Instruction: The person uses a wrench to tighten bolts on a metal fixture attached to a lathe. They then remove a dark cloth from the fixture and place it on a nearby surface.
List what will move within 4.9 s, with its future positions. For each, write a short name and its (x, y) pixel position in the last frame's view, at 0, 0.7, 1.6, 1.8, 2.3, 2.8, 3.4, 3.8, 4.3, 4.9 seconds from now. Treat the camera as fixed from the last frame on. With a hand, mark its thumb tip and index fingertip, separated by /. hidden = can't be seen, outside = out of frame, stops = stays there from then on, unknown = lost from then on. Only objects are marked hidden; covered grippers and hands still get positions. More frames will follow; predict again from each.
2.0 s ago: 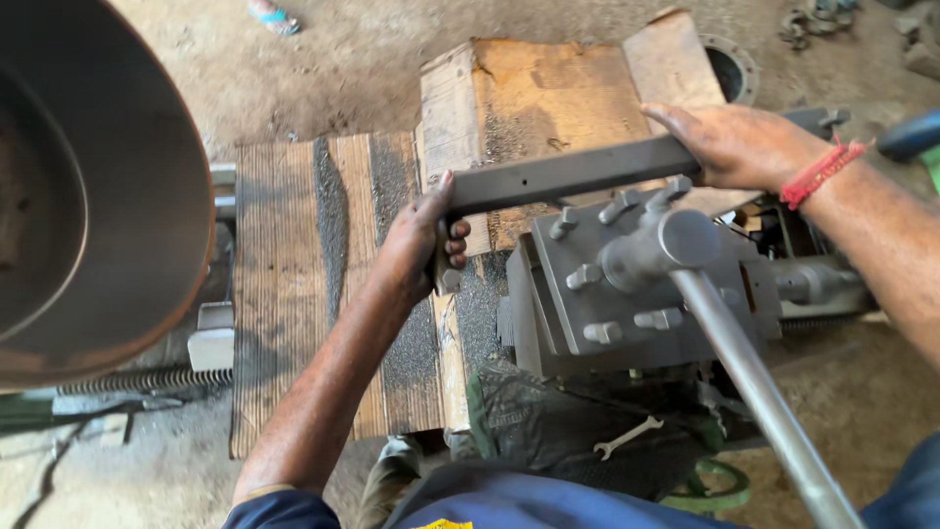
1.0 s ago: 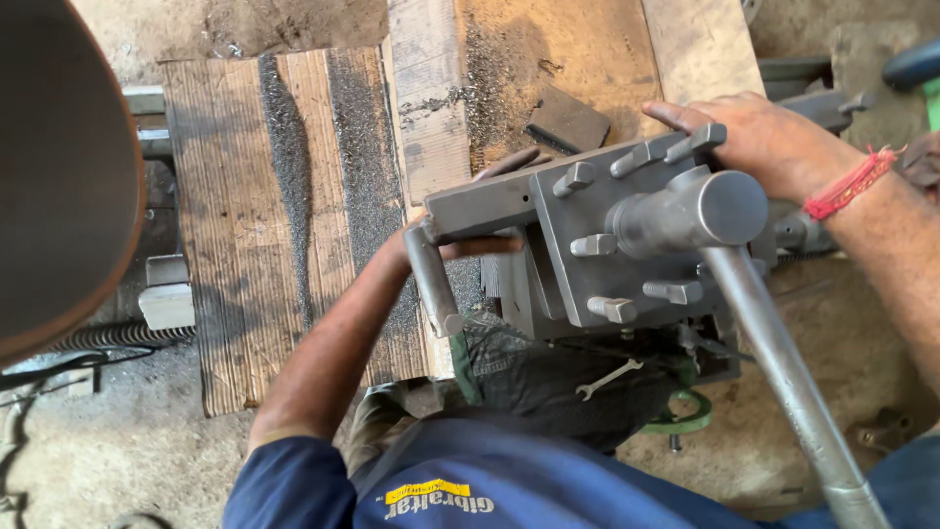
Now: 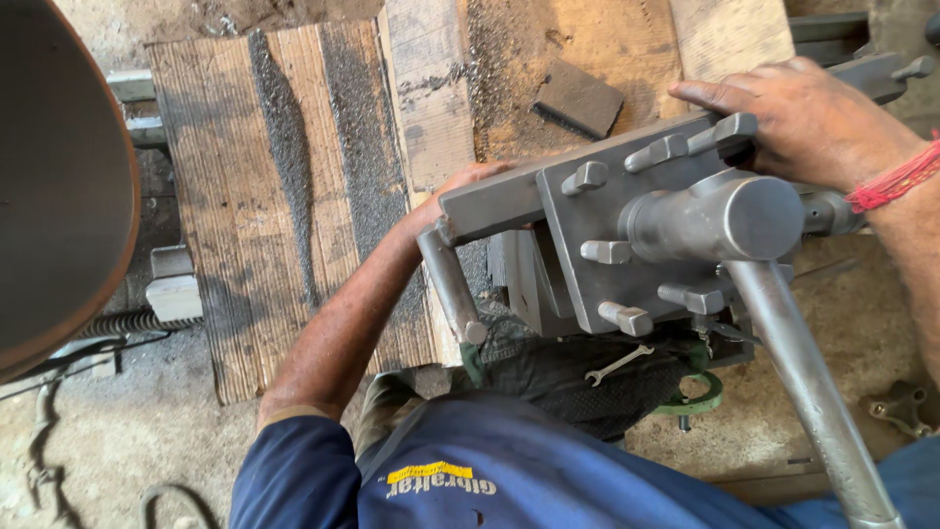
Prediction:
long square steel boring bar: (658, 135) (674, 133) (552, 186) (569, 188) (556, 198) (697, 154) (497, 224) (679, 138) (638, 152) (673, 127)
silver open-ended wrench: (620, 364) (620, 364) (620, 364) (620, 364) (620, 364) (620, 364) (620, 364) (629, 360) (648, 374) (627, 374)
left hand: (526, 221)/(531, 168) (546, 115)/(585, 109) (682, 123)/(723, 110) (687, 119)/(705, 106) (621, 139)/(639, 130) (646, 195)/(672, 144) (601, 104)/(530, 153) (605, 129)/(652, 101) (602, 150)/(617, 120) (651, 157)/(669, 123)
right hand: (741, 159)/(678, 85) (793, 134)/(777, 38) (645, 208)/(565, 127) (656, 193)/(572, 143) (621, 191)/(595, 156) (802, 291)/(832, 193) (587, 373)/(630, 372) (589, 357)/(623, 369) (649, 362)/(682, 350) (645, 332)/(649, 315)

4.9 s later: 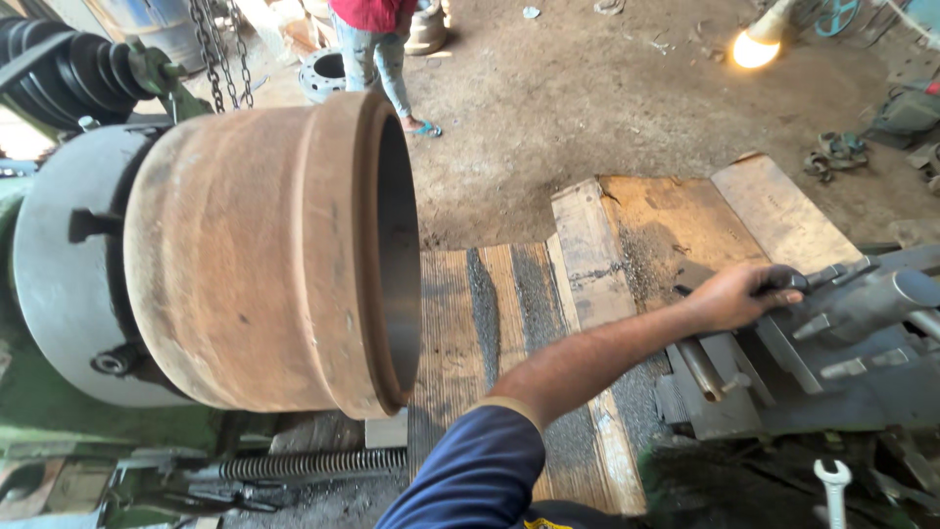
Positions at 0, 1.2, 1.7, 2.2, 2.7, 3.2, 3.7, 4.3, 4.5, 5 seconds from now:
long square steel boring bar: (815, 282) (802, 291) (810, 288) (800, 291) (797, 290) (787, 298) (798, 301) (805, 304) (798, 306) (798, 313)
silver open-ended wrench: (836, 514) (798, 337) (774, 325) (847, 417) (873, 503) outside outside (860, 338) (854, 337) (863, 340)
left hand: (808, 299)/(808, 282) (754, 314)/(768, 299) (749, 305)/(773, 291) (745, 251)/(770, 262) (775, 248)/(794, 279) (766, 255)/(793, 285) (765, 263)/(782, 279) (785, 259)/(809, 278) (778, 271)/(804, 292) (822, 277)/(827, 288)
right hand: (836, 466)/(830, 457) (785, 357)/(767, 364) (765, 317)/(731, 303) (827, 412)/(801, 400) (836, 505)/(821, 483) outside (899, 395)/(910, 371) (846, 378)/(849, 360) (845, 379)/(848, 363) (825, 377)/(830, 358)

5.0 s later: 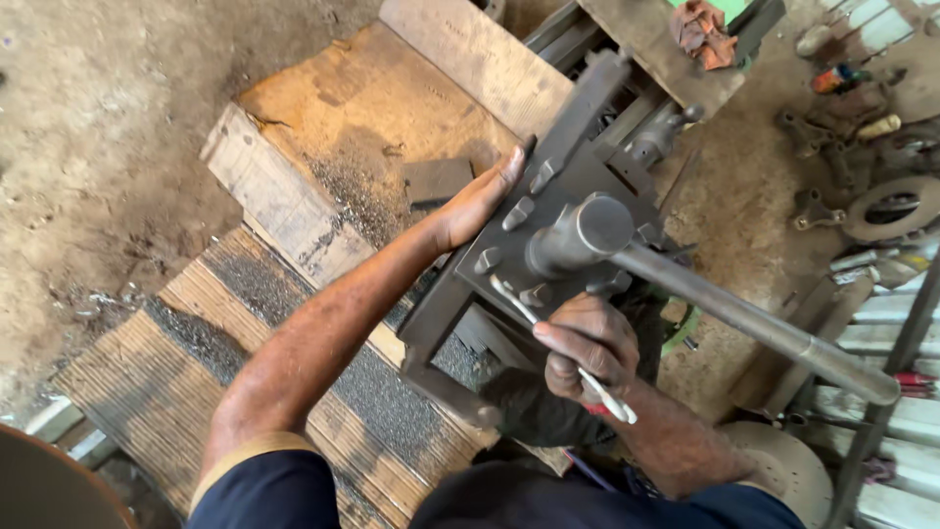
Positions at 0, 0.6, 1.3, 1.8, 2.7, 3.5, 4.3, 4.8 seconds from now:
long square steel boring bar: (517, 191) (528, 188) (522, 195) (502, 206) (527, 218) (507, 206) (509, 186) (509, 184)
silver open-ended wrench: (561, 347) (573, 344) (573, 337) (563, 346) (609, 367) (555, 361) (508, 302) (440, 251)
left hand: (516, 151)/(530, 139) (515, 143)/(543, 141) (487, 155)/(529, 155) (464, 162)/(512, 163) (503, 173)/(536, 151) (485, 255)/(473, 222) (480, 235)/(478, 211) (451, 226)/(468, 198)
right hand: (551, 353)/(548, 326) (569, 347)/(562, 317) (567, 339)/(560, 306) (553, 346)/(547, 319) (605, 377)/(600, 340) (607, 380)/(563, 355) (515, 314)/(501, 298) (414, 231)/(400, 239)

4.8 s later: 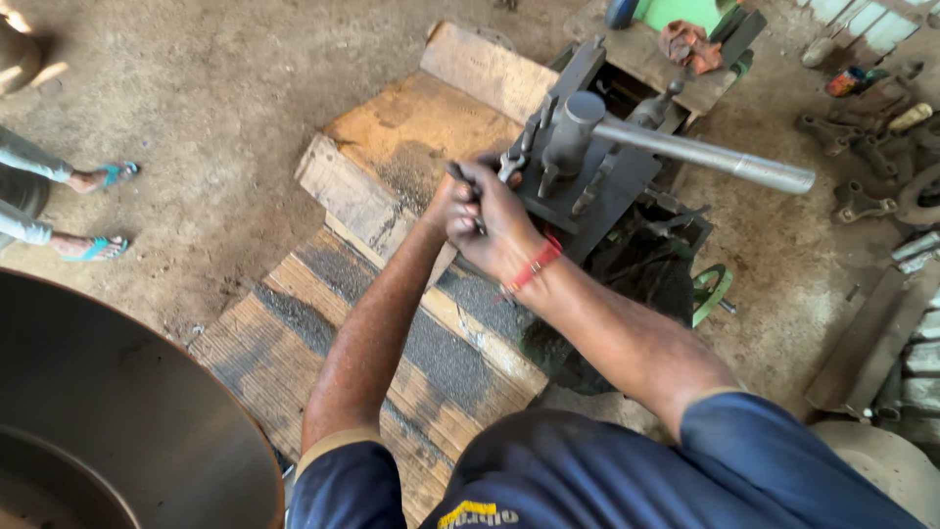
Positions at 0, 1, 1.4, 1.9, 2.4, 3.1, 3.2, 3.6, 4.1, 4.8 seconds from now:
silver open-ended wrench: (485, 179) (489, 189) (535, 197) (520, 190) (528, 185) (498, 173) (493, 171) (522, 197) (539, 186) (518, 202)
left hand: (491, 173)/(502, 153) (505, 168)/(517, 141) (527, 171)/(531, 151) (514, 181)/(526, 141) (536, 162)/(539, 135) (483, 168)/(491, 177) (481, 172)/(491, 184) (525, 148)/(529, 129) (526, 171)/(519, 141) (510, 190)/(507, 141)
right hand: (465, 165)/(455, 172) (465, 175)/(436, 189) (512, 205)/(489, 218) (489, 185)/(486, 198) (493, 146)/(498, 161) (483, 133)/(485, 143) (473, 131)/(477, 141) (511, 144)/(481, 181) (546, 153)/(504, 198) (519, 185)/(500, 188)

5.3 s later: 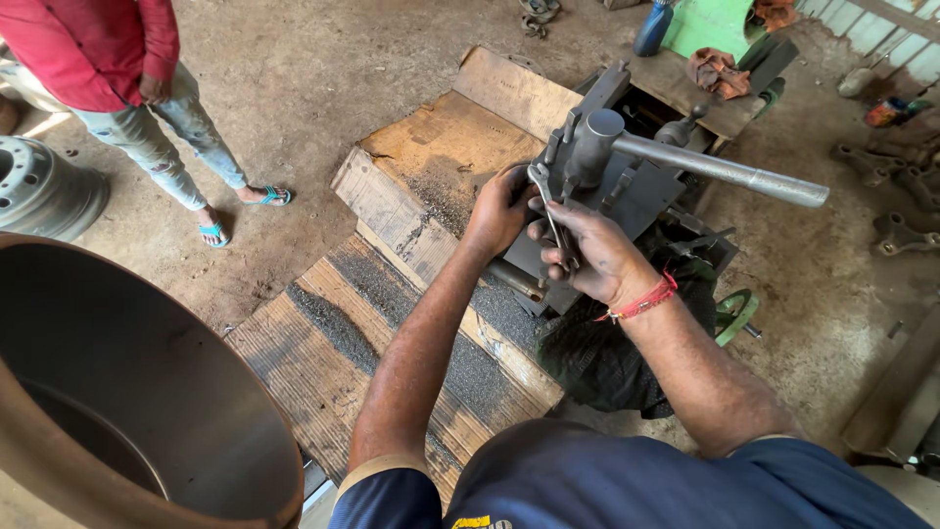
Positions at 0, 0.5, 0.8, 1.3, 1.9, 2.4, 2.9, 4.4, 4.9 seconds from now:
silver open-ended wrench: (552, 217) (538, 209) (536, 208) (535, 186) (538, 199) (555, 223) (553, 207) hidden hidden
left hand: (536, 190)/(537, 167) (527, 199)/(533, 164) (523, 195)/(533, 165) (534, 235)/(531, 167) (532, 216)/(536, 172) (539, 204)/(541, 176) (539, 208)/(543, 176) unknown
right hand: (556, 205)/(537, 210) (545, 199)/(525, 206) (530, 201)/(522, 206) (522, 185)/(519, 188) (525, 189)/(517, 197) (540, 167)/(535, 193) (542, 167)/(528, 189) unknown

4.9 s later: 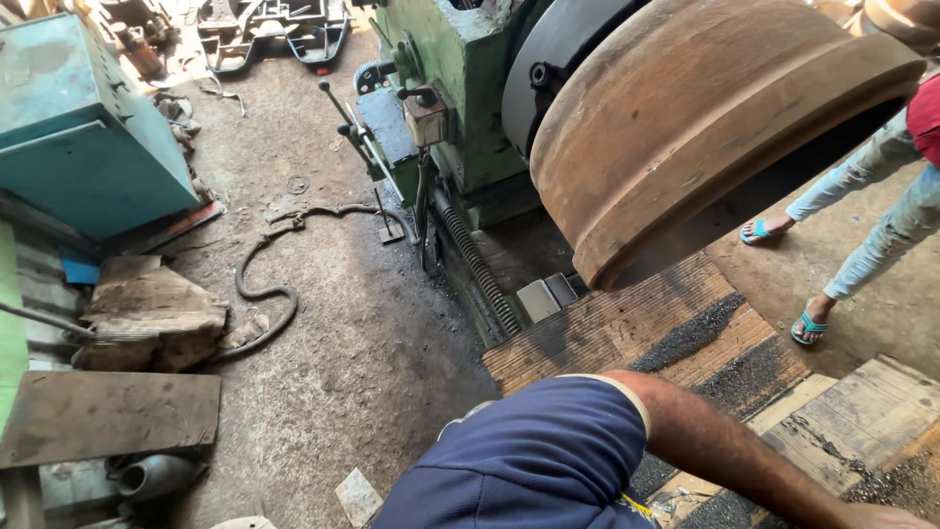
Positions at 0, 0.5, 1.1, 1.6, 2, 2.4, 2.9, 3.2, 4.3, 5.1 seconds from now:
right hand: (919, 502)/(894, 489) outside outside outside outside outside outside outside outside outside

